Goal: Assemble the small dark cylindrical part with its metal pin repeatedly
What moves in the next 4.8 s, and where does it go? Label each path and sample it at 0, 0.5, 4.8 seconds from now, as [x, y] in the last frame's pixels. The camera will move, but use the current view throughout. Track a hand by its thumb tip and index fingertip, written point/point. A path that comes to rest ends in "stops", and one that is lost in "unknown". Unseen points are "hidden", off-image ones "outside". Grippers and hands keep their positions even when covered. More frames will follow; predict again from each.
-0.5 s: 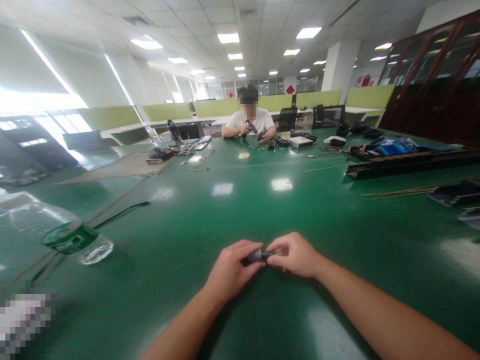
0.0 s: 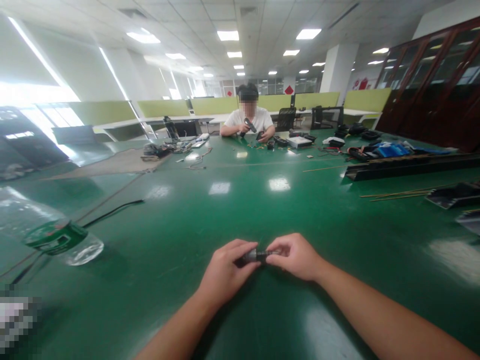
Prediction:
left hand: [257, 262]/[261, 248] [252, 257]/[255, 244] [218, 276]/[212, 260]

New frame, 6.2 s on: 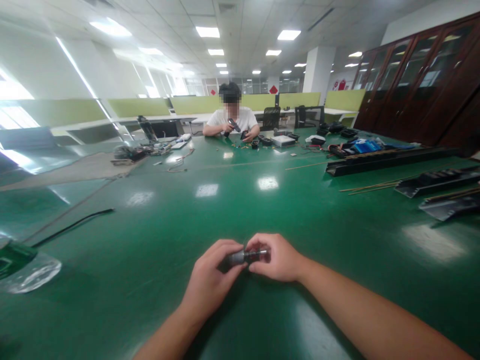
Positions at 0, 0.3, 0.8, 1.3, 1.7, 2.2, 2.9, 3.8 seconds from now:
dark cylindrical part with metal pin: [239, 258] [240, 259] [240, 260] [240, 259] [239, 259] [237, 257] [232, 253] [213, 238]
left hand: [242, 261]/[244, 250] [245, 263]/[245, 253] [245, 264]/[244, 253] [244, 263]/[245, 252] [243, 262]/[244, 252] [243, 261]/[242, 250] [237, 258]/[236, 246] [228, 241]/[220, 231]
right hand: [251, 270]/[247, 254] [251, 266]/[247, 256] [251, 264]/[249, 258] [252, 264]/[250, 258] [251, 264]/[251, 257] [251, 259]/[254, 256] [253, 254]/[257, 252] [255, 235]/[258, 255]

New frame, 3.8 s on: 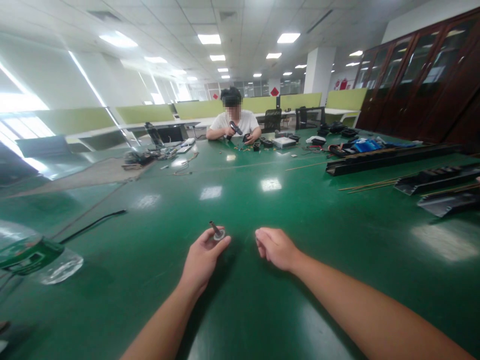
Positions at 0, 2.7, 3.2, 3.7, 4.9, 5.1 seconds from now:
right hand: [256, 231]/[259, 250] [246, 261]/[258, 262] [246, 264]/[258, 263] [249, 261]/[259, 260] [253, 263]/[248, 249] [253, 265]/[248, 250]

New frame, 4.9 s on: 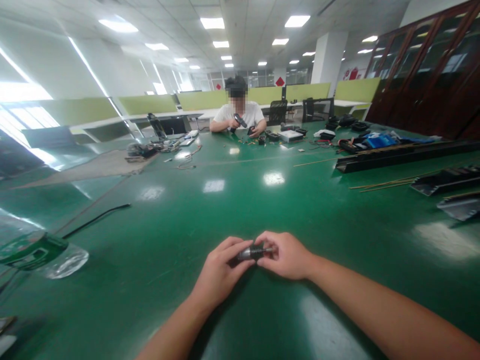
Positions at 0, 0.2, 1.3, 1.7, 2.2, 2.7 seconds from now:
right hand: [260, 264]/[255, 248] [260, 265]/[255, 250] [262, 265]/[255, 254] [262, 260]/[257, 255] [265, 261]/[261, 257] [261, 261]/[265, 255]

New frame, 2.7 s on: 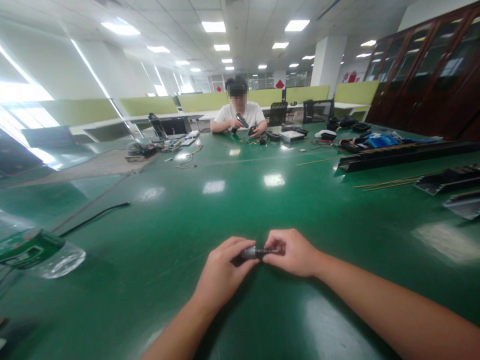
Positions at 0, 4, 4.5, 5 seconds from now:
right hand: [265, 260]/[268, 254] [263, 263]/[265, 258] [265, 260]/[256, 238] [265, 263]/[257, 242]

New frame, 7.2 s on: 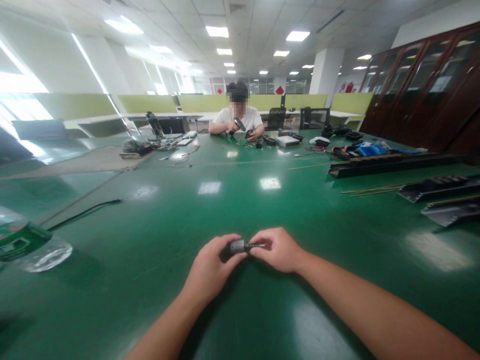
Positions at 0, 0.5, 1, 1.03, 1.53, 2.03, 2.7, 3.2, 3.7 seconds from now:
dark cylindrical part with metal pin: [239, 246] [237, 245] [235, 244] [235, 244] [232, 243] [223, 236] [164, 256] hidden hidden
left hand: [242, 252]/[241, 240] [242, 252]/[240, 238] [240, 251]/[238, 237] [240, 251]/[237, 237] [239, 249]/[236, 237] [231, 239]/[226, 231] [174, 263]/[170, 251] unknown
right hand: [252, 252]/[247, 249] [253, 251]/[248, 247] [251, 249]/[250, 246] [252, 248]/[251, 246] [254, 244]/[254, 243] [271, 214]/[270, 232] [263, 220]/[271, 239] [258, 228]/[268, 244] [251, 246]/[259, 250]

